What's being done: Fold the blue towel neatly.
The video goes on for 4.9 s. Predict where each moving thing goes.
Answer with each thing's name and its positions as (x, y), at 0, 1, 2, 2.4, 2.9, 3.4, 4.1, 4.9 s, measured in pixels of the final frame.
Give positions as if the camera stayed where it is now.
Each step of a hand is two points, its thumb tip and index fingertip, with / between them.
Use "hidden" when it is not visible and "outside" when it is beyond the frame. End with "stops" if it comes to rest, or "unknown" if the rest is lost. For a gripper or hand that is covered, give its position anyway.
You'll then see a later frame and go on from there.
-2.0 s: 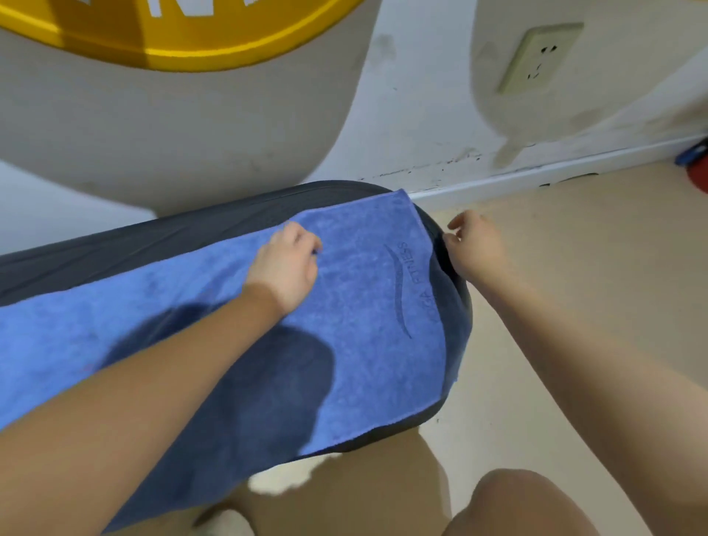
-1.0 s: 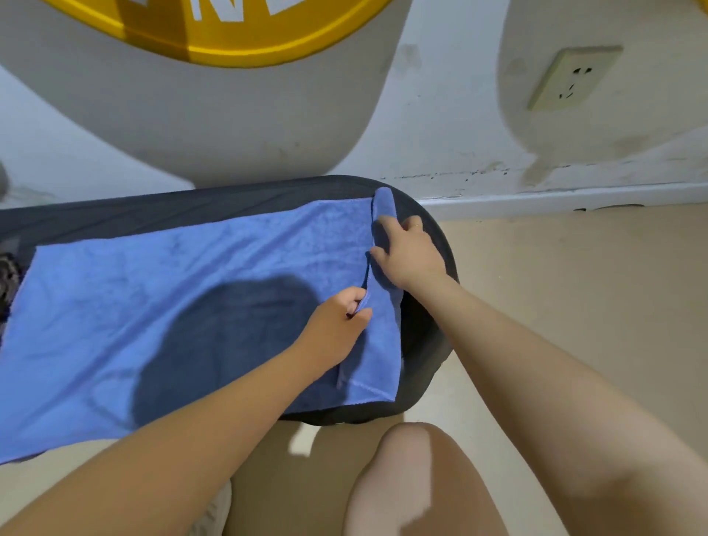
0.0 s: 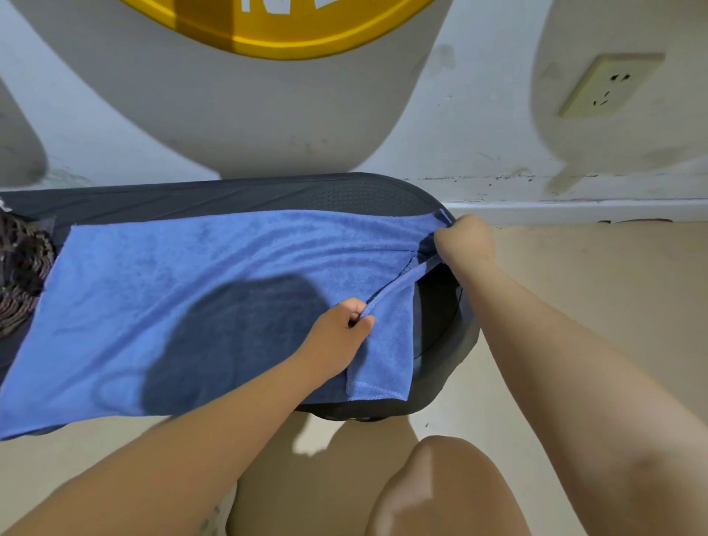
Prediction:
blue towel: (227, 312) (214, 335) (216, 341) (213, 338) (213, 335) (217, 320) (215, 320) (237, 255)
left hand: (370, 313)/(361, 328) (178, 323)/(163, 340) (66, 358)/(65, 378) (62, 352)/(66, 369) (68, 339)/(53, 356) (161, 257)/(175, 222) (167, 205)/(162, 207) (128, 274)/(119, 282)
right hand: (451, 239)/(450, 241) (215, 168)/(219, 183) (142, 214)/(138, 216) (140, 211)/(150, 213) (146, 203)/(161, 203) (231, 216)/(247, 216) (315, 218)/(324, 222) (319, 242)/(323, 237)

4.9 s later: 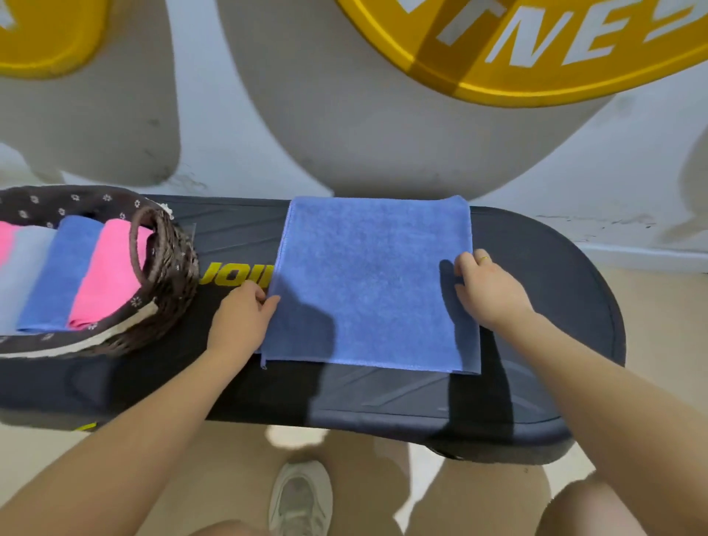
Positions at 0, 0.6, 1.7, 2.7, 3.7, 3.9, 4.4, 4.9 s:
blue towel: (373, 282) (371, 286) (379, 288) (386, 296) (386, 287) (385, 286) (387, 288) (411, 289)
left hand: (275, 293)/(265, 299) (265, 327)/(254, 347) (297, 342)/(282, 339) (304, 242)/(303, 255) (369, 283)/(372, 262) (375, 297)/(359, 250) (374, 282)/(363, 242) (460, 321)/(458, 278)
right hand: (463, 278)/(465, 273) (453, 359)/(451, 322) (496, 352)/(478, 358) (493, 269)/(490, 279) (372, 275)/(379, 247) (415, 286)/(426, 249) (477, 288)/(497, 264) (500, 294)/(499, 295)

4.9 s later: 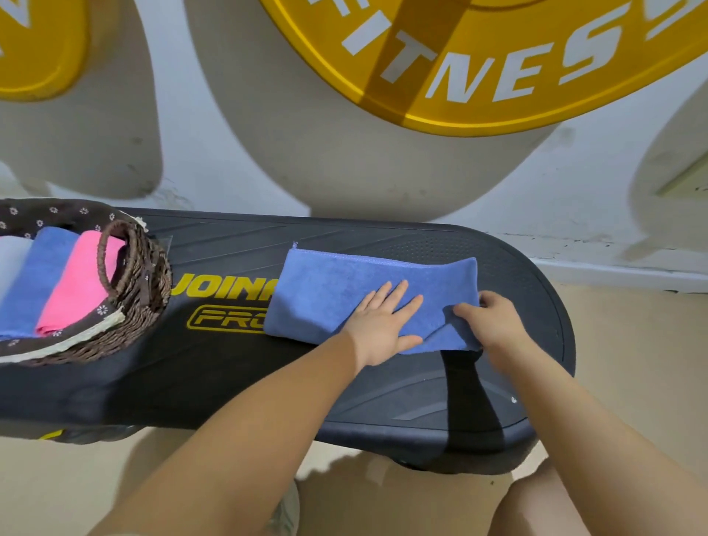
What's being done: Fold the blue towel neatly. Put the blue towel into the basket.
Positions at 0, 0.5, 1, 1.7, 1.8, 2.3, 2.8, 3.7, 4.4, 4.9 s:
blue towel: (374, 301) (355, 296) (339, 299) (343, 297) (345, 296) (306, 285) (304, 295) (299, 288) outside (45, 253)
left hand: (417, 332)/(418, 291) (335, 257)/(357, 264) (305, 293)/(300, 275) (340, 330)/(337, 291) (335, 329)/(337, 296) (296, 283)/(299, 248) (306, 309)/(303, 256) (296, 348)/(278, 273) outside (44, 296)/(23, 252)
right hand: (455, 307)/(455, 308) (354, 279)/(364, 269) (362, 294)/(357, 271) (347, 310)/(386, 279) (343, 304)/(364, 281) (293, 313)/(292, 294) (299, 266)/(322, 239) (291, 318)/(317, 293) (24, 172)/outside outside/(81, 231)

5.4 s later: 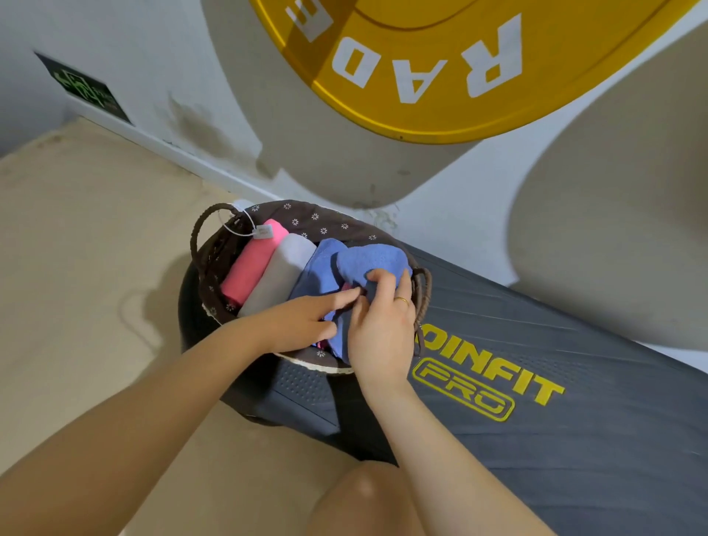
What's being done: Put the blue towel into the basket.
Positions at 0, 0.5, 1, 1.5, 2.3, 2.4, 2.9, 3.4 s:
left hand: (332, 325)/(365, 289) (348, 322)/(360, 303) (339, 317)/(350, 327) (330, 299)/(372, 292) (276, 302)/(305, 304) (279, 303)/(308, 303) (349, 280)/(368, 261) (328, 285)/(339, 254)
right hand: (363, 295)/(370, 270) (361, 313)/(356, 264) (347, 292)/(377, 268) (383, 311)/(381, 264) (361, 308)/(376, 289) (366, 310)/(382, 291) (349, 311)/(380, 280) (343, 303)/(378, 268)

